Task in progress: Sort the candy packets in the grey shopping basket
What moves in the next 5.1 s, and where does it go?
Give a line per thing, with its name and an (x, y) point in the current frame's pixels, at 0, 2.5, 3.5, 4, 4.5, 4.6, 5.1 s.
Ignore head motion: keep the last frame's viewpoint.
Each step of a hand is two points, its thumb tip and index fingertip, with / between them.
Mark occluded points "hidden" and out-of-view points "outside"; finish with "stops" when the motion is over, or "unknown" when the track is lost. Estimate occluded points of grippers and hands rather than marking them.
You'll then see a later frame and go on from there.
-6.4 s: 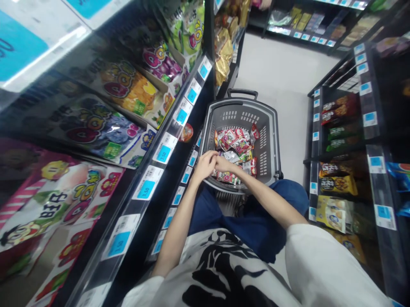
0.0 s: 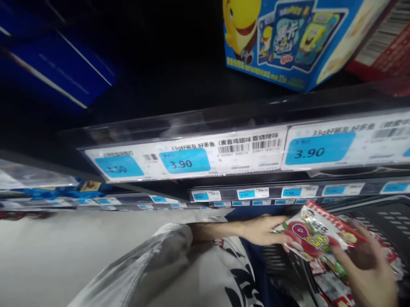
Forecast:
left hand: (294, 243)/(296, 234) (209, 194)/(212, 191) (203, 193)/(203, 201) (223, 226)/(214, 236) (335, 262)/(336, 260) (341, 275)/(343, 272) outside

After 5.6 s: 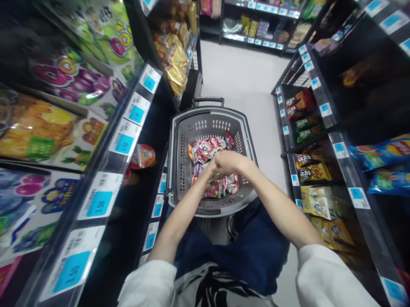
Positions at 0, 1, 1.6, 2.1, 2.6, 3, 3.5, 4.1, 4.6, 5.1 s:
red and white QQ candy packet: hidden (228, 134) (232, 133) (234, 133) (232, 129) (232, 130) (232, 127) (231, 130) (222, 126) (222, 126)

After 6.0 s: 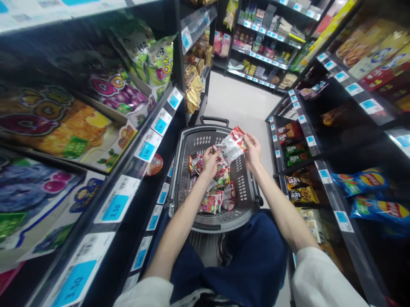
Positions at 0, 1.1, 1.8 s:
left hand: (222, 148)/(216, 147) (236, 159)/(228, 141) (237, 163)/(235, 158)
right hand: (244, 137)/(247, 135) (244, 138)/(245, 136) (233, 142)/(236, 140)

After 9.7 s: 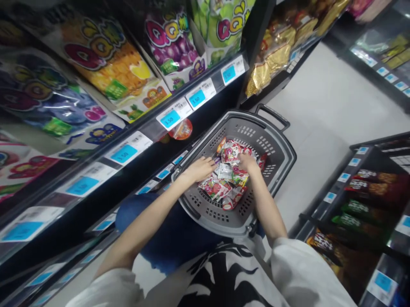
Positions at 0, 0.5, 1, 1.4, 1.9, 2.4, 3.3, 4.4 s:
red and white QQ candy packet: (235, 154) (230, 155) (223, 155) (230, 148) (234, 155) stops
left hand: (213, 172)/(215, 169) (212, 168)/(216, 167) (219, 160)/(220, 141) (224, 163)/(226, 145) (234, 170)/(231, 158) (233, 172)/(232, 161) (230, 168)/(230, 159) (229, 168)/(229, 160)

